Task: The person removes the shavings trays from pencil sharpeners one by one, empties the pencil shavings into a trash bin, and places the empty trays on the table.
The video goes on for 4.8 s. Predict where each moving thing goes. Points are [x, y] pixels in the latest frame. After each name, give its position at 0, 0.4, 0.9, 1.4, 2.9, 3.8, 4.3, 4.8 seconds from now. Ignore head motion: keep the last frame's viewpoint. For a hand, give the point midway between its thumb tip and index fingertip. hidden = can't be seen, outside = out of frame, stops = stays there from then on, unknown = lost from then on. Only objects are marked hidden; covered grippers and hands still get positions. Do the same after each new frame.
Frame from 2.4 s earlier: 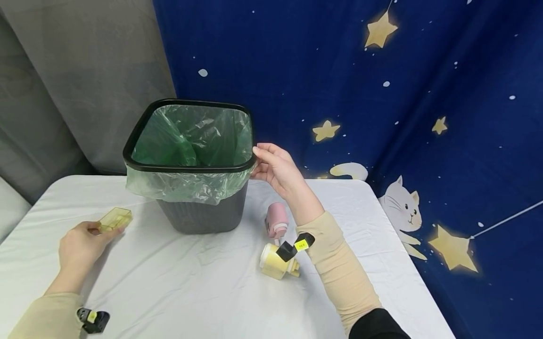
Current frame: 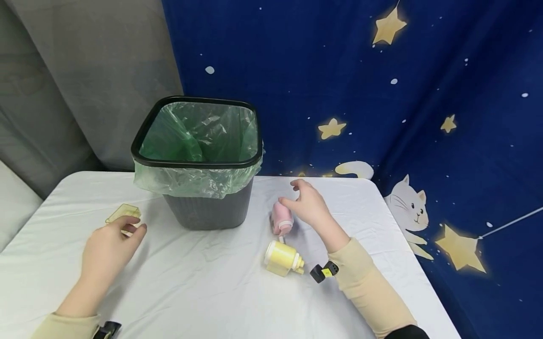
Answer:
pink pencil sharpener: [282, 218] [282, 216] [282, 215] [282, 215] [288, 208] [288, 219] [284, 235] [277, 248]
clear pink shavings tray: hidden hidden hidden hidden [273, 214] [269, 222] [263, 236] [254, 249]
left hand: [135, 224] [159, 229] [174, 233] [183, 234] [202, 230] [218, 238] [229, 244] [240, 251]
right hand: [281, 191] [282, 206] [278, 215] [282, 217] [285, 206] [286, 221] [282, 235] [273, 248]

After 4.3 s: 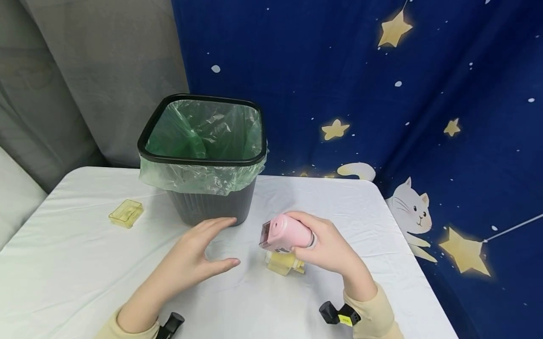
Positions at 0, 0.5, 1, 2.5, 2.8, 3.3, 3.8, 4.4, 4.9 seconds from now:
pink pencil sharpener: [287, 234] [280, 246] [276, 255] [275, 268] [274, 268] [279, 266] [290, 252] [304, 236] [311, 227]
clear pink shavings tray: [266, 234] [257, 247] [250, 257] [249, 270] [249, 270] [248, 268] [240, 252] [230, 240] [223, 237]
left hand: [232, 241] [242, 249] [250, 258] [251, 277] [250, 278] [242, 271] [226, 255] [216, 246] [208, 241]
right hand: [284, 234] [275, 247] [271, 256] [271, 267] [270, 268] [276, 265] [288, 253] [302, 236] [311, 226]

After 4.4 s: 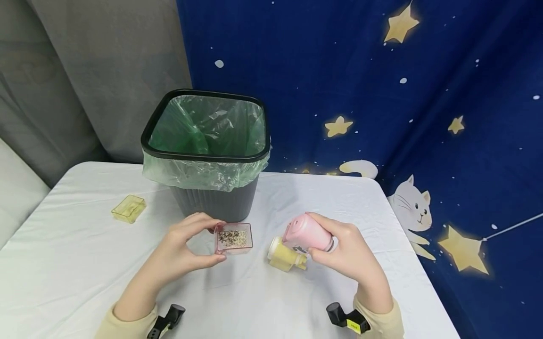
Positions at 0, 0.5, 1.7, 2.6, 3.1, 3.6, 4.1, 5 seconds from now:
pink pencil sharpener: [307, 234] [314, 225] stops
clear pink shavings tray: [233, 237] [226, 233] [201, 223] [194, 219] [183, 223] [172, 222] [159, 216] [145, 194]
left hand: [219, 243] [211, 238] [184, 228] [178, 226] [166, 231] [156, 229] [145, 223] [127, 203]
right hand: [305, 234] [314, 224] [316, 222] [315, 226] [313, 222] [312, 220] [314, 207] [308, 169]

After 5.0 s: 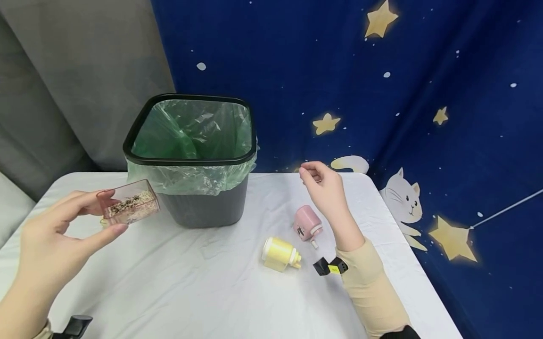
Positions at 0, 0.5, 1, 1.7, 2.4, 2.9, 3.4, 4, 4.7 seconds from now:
clear pink shavings tray: [129, 202] [120, 187] [111, 169] [118, 154] [118, 135] [116, 115] [123, 97] [136, 86] hidden
left hand: [111, 213] [100, 199] [91, 180] [98, 161] [97, 139] [94, 116] [103, 101] [117, 88] unknown
right hand: [296, 168] [280, 152] [260, 143] [248, 143] stops

